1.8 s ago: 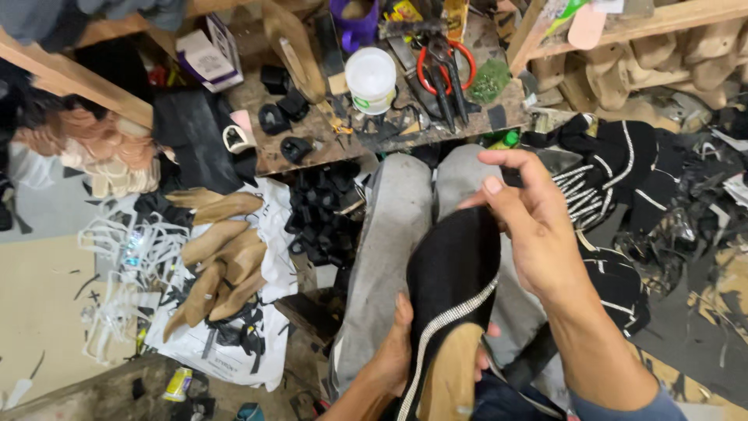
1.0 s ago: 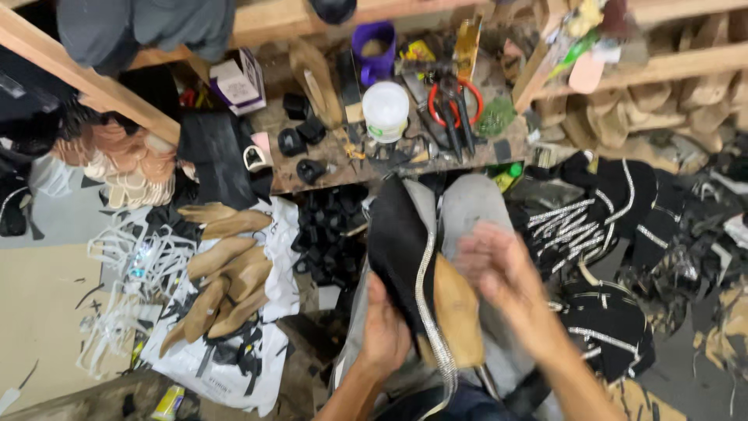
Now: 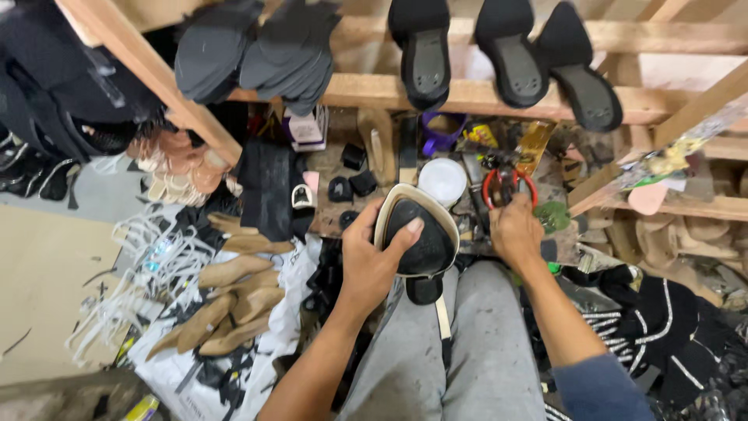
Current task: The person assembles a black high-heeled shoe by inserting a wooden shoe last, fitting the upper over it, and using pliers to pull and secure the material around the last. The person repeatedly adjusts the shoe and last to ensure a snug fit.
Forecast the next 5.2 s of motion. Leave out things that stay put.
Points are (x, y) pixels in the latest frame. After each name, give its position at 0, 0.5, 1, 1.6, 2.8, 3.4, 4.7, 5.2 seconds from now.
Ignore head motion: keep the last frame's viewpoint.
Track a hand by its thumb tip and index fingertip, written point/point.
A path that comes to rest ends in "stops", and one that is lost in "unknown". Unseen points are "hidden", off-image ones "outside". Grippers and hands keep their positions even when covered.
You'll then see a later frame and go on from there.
black rhinestone-trimmed shoe on wooden last: (421, 242) (438, 240) (433, 241) (475, 312) (451, 266) (445, 273) (474, 354) (455, 356)
black metal pincer pliers: (506, 191) (581, 243) (504, 280) (553, 365) (470, 291) (470, 282) (501, 319) (475, 390)
left hand: (415, 225)/(408, 203) (439, 225)/(430, 191) (433, 223)/(422, 192) (488, 317)/(504, 285) (455, 266)/(462, 222) (446, 250)/(476, 233) (486, 309)/(489, 280) (423, 318)/(442, 271)
right hand: (492, 198)/(511, 193) (592, 250)/(567, 223) (474, 277)/(481, 270) (540, 379)/(536, 350) (458, 320)/(479, 311) (462, 315)/(477, 307) (506, 335)/(516, 329) (535, 401)/(528, 378)

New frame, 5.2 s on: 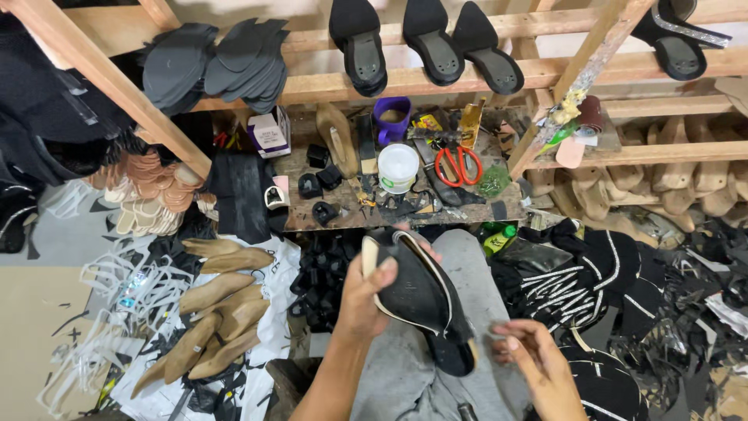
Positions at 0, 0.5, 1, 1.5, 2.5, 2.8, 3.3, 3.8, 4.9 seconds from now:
black rhinestone-trimmed shoe on wooden last: (423, 298) (435, 253) (401, 222) (447, 246) (435, 262) (439, 260) (438, 259) (422, 248) (433, 252)
black metal pincer pliers: (449, 336) (434, 409) (434, 409) (481, 373) (496, 279) (500, 280) (520, 315) (462, 317) (423, 311)
left hand: (390, 268)/(403, 232) (428, 280)/(411, 221) (395, 242)/(373, 185) (463, 273)/(452, 215) (461, 260)/(470, 235) (477, 248)/(472, 238) (474, 275)/(482, 238) (393, 260)/(376, 243) (399, 283)/(399, 256)
right hand: (506, 346)/(499, 330) (462, 375)/(488, 322) (457, 382)/(466, 331) (469, 375)/(472, 368) (480, 295)/(490, 281) (479, 294)/(490, 285) (499, 307)/(497, 311) (446, 312)/(446, 313) (417, 319)/(432, 312)

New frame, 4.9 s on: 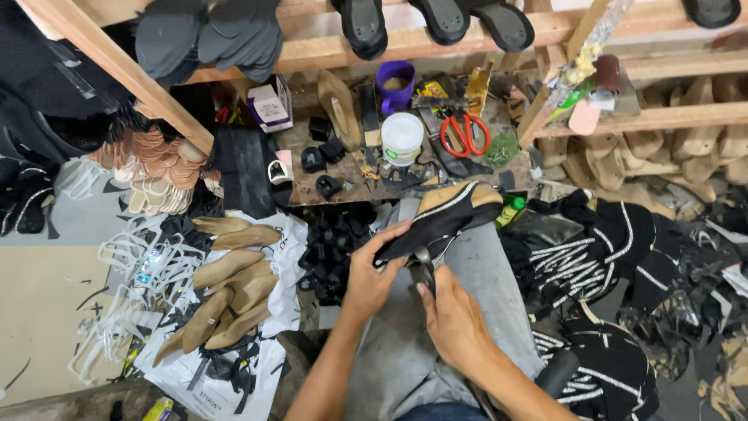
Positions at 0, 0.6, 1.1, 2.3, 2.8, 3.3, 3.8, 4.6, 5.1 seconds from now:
black rhinestone-trimmed shoe on wooden last: (438, 222) (446, 221) (447, 214) (453, 213) (455, 214) (444, 218) (437, 223) (402, 160) (446, 223)
black metal pincer pliers: (428, 281) (449, 298) (446, 277) (451, 260) (458, 268) (445, 375) (452, 373) (452, 373) (463, 349)
left hand: (404, 254)/(404, 227) (415, 248)/(418, 221) (420, 245)/(422, 218) (429, 237)/(432, 208) (429, 237)/(436, 206) (431, 232)/(434, 204) (431, 235)/(434, 204) (416, 189)/(384, 132) (447, 243)/(455, 194)
right hand: (423, 290)/(438, 283) (436, 292)/(431, 290) (436, 284)/(452, 277) (452, 277)/(461, 270) (447, 279)/(455, 274) (440, 373)/(433, 348) (444, 238)/(435, 196) (432, 248)/(433, 196) (443, 340)/(456, 334)

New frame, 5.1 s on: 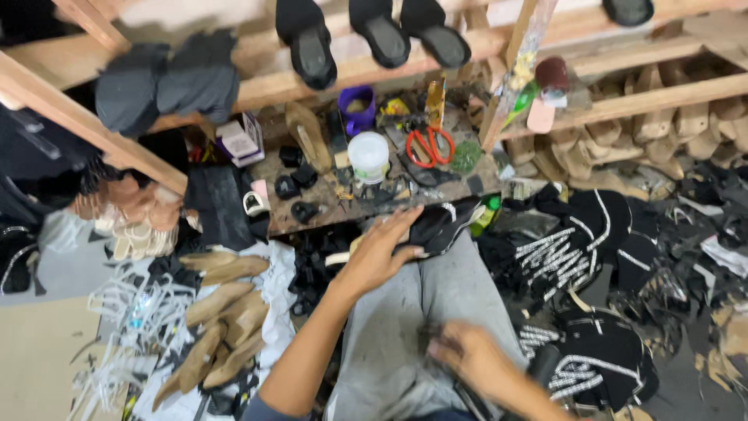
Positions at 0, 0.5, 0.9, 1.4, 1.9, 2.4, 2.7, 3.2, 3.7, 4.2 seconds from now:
black rhinestone-trimmed shoe on wooden last: (418, 234) (422, 235) (417, 235) (414, 231) (416, 233) (404, 240) (405, 241) (413, 234) (420, 243) (420, 241)
black metal pincer pliers: (450, 357) (469, 256) (456, 252) (463, 232) (463, 239) (468, 234) (474, 237) (432, 394) (451, 376) (451, 376)
black-handled cobbler's hammer: (538, 377) (538, 377) (538, 377) (538, 377) (538, 377) (538, 377) (538, 377) (538, 377) (570, 406) (508, 242)
left hand: (422, 254)/(423, 205) (423, 249)/(426, 207) (427, 240)/(425, 204) (433, 230)/(424, 198) (434, 229)/(435, 200) (435, 231)/(431, 203) (440, 228)/(434, 204) (442, 228)/(435, 206) (412, 273)/(423, 220) (416, 265)/(432, 225)
right hand: (432, 350)/(445, 342) (488, 291)/(477, 266) (472, 264)/(473, 256) (479, 250)/(474, 238) (486, 254)/(479, 241) (464, 263)/(470, 252) (463, 261)/(471, 261) (476, 389)/(471, 368) (553, 405)/(553, 410) (489, 265)/(487, 271)

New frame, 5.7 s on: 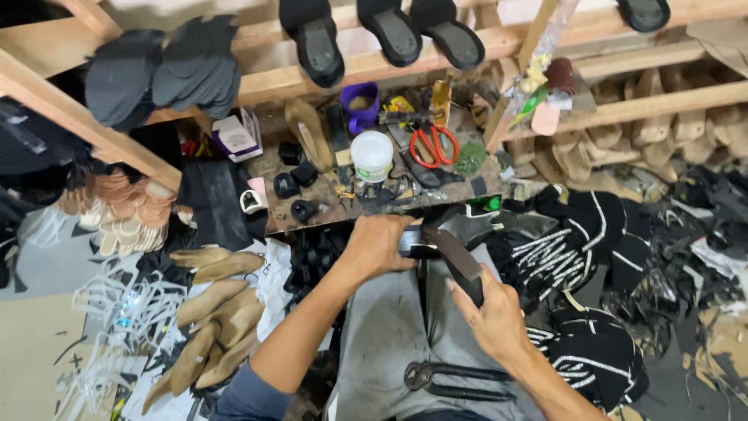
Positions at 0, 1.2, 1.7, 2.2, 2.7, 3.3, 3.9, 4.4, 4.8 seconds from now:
black rhinestone-trimmed shoe on wooden last: (415, 237) (428, 237) (431, 237) (419, 229) (405, 258) (361, 238) (433, 220) (411, 242) (409, 248)
black metal pincer pliers: (453, 380) (453, 380) (453, 380) (453, 380) (453, 380) (418, 362) (492, 277) (485, 204) (476, 200)
black-handled cobbler's hammer: (465, 275) (553, 251) (545, 245) hidden hidden hidden hidden hidden hidden
left hand: (412, 263)/(407, 230) (406, 263)/(411, 220) (411, 271)/(407, 231) (399, 222)/(430, 203) (319, 186)/(411, 167) (327, 207)/(348, 193) (453, 212)/(442, 178) (449, 215)/(447, 185) (443, 229)/(441, 197)
right hand: (452, 288)/(461, 277) (500, 285)/(498, 302) (480, 276)/(484, 282) (502, 347)/(515, 300) (413, 356)/(451, 296) (416, 358)/(413, 343) (480, 266)/(474, 259) (458, 214)/(473, 201) (457, 213)/(469, 201)

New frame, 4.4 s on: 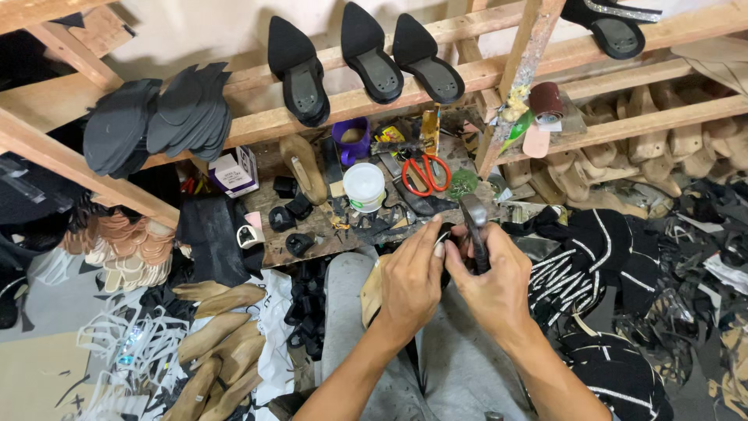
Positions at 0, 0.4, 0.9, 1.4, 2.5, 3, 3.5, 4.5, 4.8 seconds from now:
black rhinestone-trimmed shoe on wooden last: (403, 275) (401, 281) (408, 275) (410, 271) (420, 277) (418, 282) (421, 284) (420, 320) (434, 334)
black metal pincer pliers: (476, 234) (466, 231) (463, 270) (453, 253) (457, 256) (460, 256) (469, 261) outside outside
black-handled cobbler's hammer: hidden hidden hidden hidden hidden hidden hidden (585, 402) (553, 318)
left hand: (440, 246)/(436, 216) (435, 261)/(432, 229) (422, 261)/(427, 226) (419, 252)/(421, 223) (422, 249)/(425, 228) (426, 248)/(429, 231) (427, 250)/(435, 238) (403, 253)/(427, 242) (419, 271)/(446, 263)
right hand: (450, 245)/(463, 232) (448, 244)/(459, 232) (491, 295)/(478, 272) (479, 275)/(476, 262) (471, 278)/(477, 262) (462, 276)/(468, 260) (468, 277)/(470, 267) outside/(578, 383) (538, 346)/(515, 298)

